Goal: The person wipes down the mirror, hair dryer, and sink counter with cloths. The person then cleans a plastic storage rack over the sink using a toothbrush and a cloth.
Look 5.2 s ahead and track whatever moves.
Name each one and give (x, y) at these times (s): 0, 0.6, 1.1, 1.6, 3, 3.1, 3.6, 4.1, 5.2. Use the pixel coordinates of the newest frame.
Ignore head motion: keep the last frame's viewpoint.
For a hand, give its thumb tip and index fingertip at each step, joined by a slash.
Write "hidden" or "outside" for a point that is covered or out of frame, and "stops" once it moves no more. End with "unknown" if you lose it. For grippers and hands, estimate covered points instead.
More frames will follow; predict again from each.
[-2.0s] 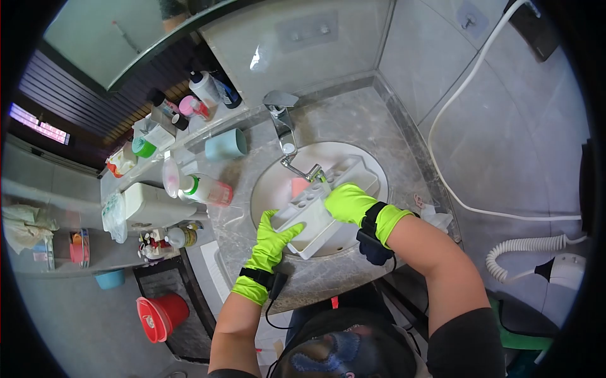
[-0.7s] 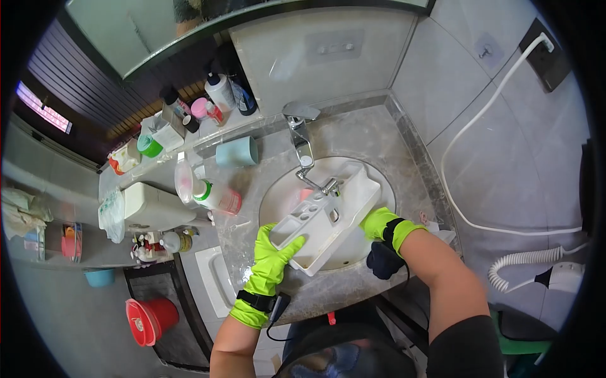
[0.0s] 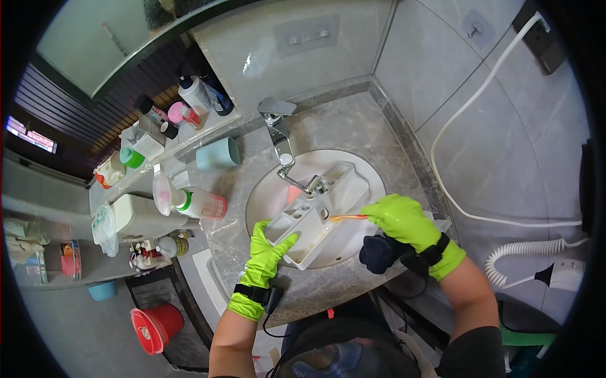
white plastic storage rack: (317, 214) (317, 215) (316, 219) (316, 219) (281, 246) (279, 247) (323, 219) (353, 198) (355, 198)
red and orange toothbrush: (354, 217) (334, 211) (339, 208) (335, 220) (342, 213) (337, 212) hidden hidden hidden
left hand: (296, 237)/(277, 224) (298, 240)/(278, 226) (299, 240)/(279, 227) (299, 241)/(278, 228) (261, 283)/(229, 251) (259, 289)/(227, 257) (292, 265)/(271, 239) (318, 208)/(314, 200) (299, 203)/(299, 195)
right hand: (373, 219)/(367, 210) (356, 219)/(346, 211) (353, 215)/(352, 211) (348, 226)/(348, 223) (354, 210)/(350, 198) (340, 206)/(338, 197) (375, 170)/(375, 167) (397, 165)/(401, 149) (408, 182)/(415, 158)

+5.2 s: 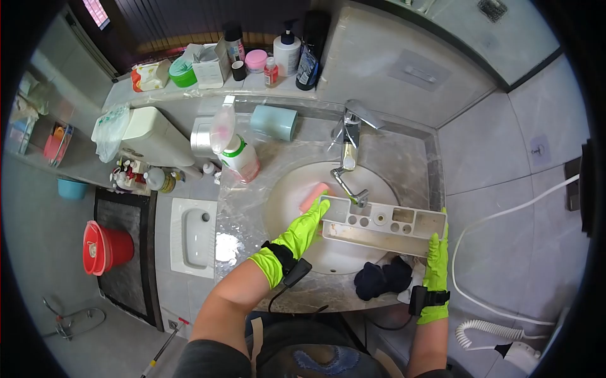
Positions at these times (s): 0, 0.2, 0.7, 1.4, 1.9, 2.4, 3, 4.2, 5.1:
white plastic storage rack: (382, 226) (374, 213) (367, 220) (315, 224) (291, 224) (308, 218) (311, 227) (337, 215) (322, 243)
left hand: (326, 205)/(327, 197) (327, 204)/(321, 189) (316, 220)/(303, 202) (274, 233)/(249, 203) (256, 246)/(221, 209) (286, 244)/(253, 199) (287, 238)/(265, 197) (312, 221)/(294, 206) (300, 292)/(312, 279)
right hand: (434, 235)/(444, 217) (428, 220)/(433, 204) (419, 218)/(419, 205) (365, 216)/(368, 208) (351, 214)/(348, 213) (351, 238)/(345, 225) (332, 233)/(333, 238) (367, 229)/(369, 206) (349, 240)/(348, 235)

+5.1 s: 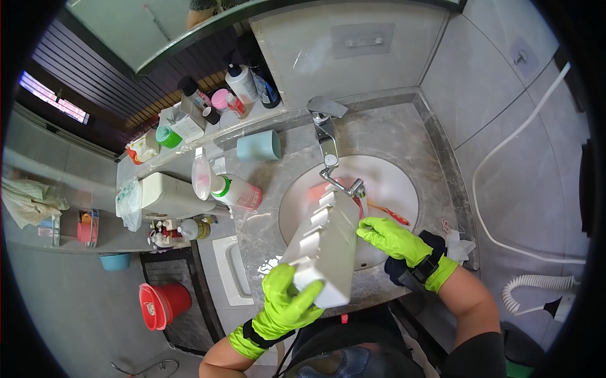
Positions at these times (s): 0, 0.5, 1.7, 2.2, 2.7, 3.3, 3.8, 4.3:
white plastic storage rack: (324, 246) (304, 248) (270, 266) (292, 278) (305, 280) (307, 280) (308, 286) (300, 279)
chrome faucet lever: (328, 107) (328, 107) (329, 119) (327, 113) stops
left hand: (319, 297)/(318, 283) (311, 310)/(326, 308) (215, 299)/(200, 276) (228, 320)/(216, 290) (228, 334)/(217, 295) (226, 337)/(217, 294) (241, 350)/(194, 302) (252, 322)/(232, 288)
right hand: (359, 233)/(360, 227) (375, 201)/(372, 185) (348, 172)/(351, 137) (369, 248)/(357, 231) (406, 253)/(391, 234) (397, 272)/(408, 241) (380, 273)/(386, 252) (364, 268)/(368, 247)

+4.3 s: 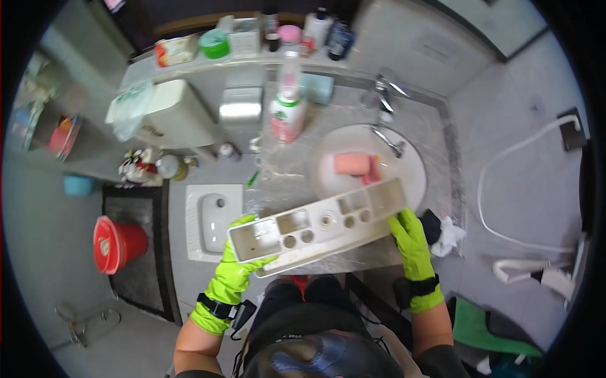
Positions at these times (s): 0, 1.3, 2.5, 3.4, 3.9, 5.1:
white plastic storage rack: (322, 225) (320, 222) hidden (308, 226) (308, 226) (301, 231)
red and orange toothbrush: (377, 166) (377, 166) (423, 183) (498, 223) (465, 201) hidden
dark navy cloth: (430, 227) (438, 176) (337, 209) (451, 227) (444, 223) (444, 223)
white wipe cloth: (448, 237) (448, 237) hidden (458, 234) (406, 208) (310, 232)
left hand: (273, 263)/(252, 219) (250, 217)/(260, 211) (304, 242)/(291, 231) (441, 253)/(435, 221) (408, 205)/(407, 214) (266, 252)/(243, 214)
right hand: (396, 219)/(400, 201) (472, 166)/(473, 150) (430, 203)/(434, 183) (477, 233)/(479, 226) (458, 222)/(451, 205) (369, 241)/(339, 223)

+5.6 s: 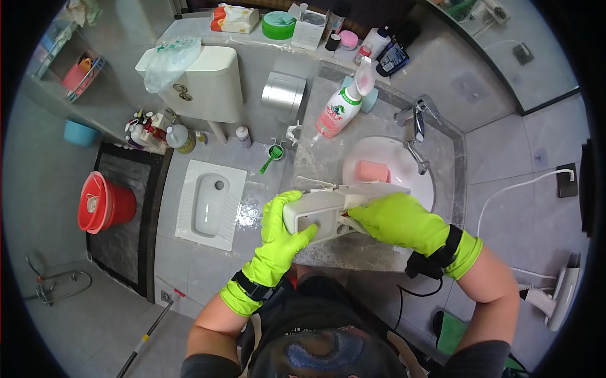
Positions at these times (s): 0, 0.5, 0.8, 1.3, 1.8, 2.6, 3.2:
white plastic storage rack: (336, 210) (347, 192) (350, 203) (365, 188) (374, 194) (365, 189) (367, 192)
red and orange toothbrush: (345, 215) (360, 190) (368, 212) hidden hidden (392, 205) hidden
white wipe cloth: (358, 200) (361, 181) (373, 207) (377, 210) (382, 213) (375, 196) hidden
left hand: (314, 230)/(298, 200) (341, 216)/(315, 185) (334, 217)/(317, 188) (357, 211)/(344, 174) (361, 223)/(346, 189) (344, 210)/(328, 179) (353, 225)/(334, 189)
right hand: (361, 224)/(351, 215) (373, 198)/(369, 192) (378, 216)/(370, 210) (388, 207)/(382, 202) (391, 218)/(382, 208) (413, 225)/(404, 211) (404, 213)/(394, 199)

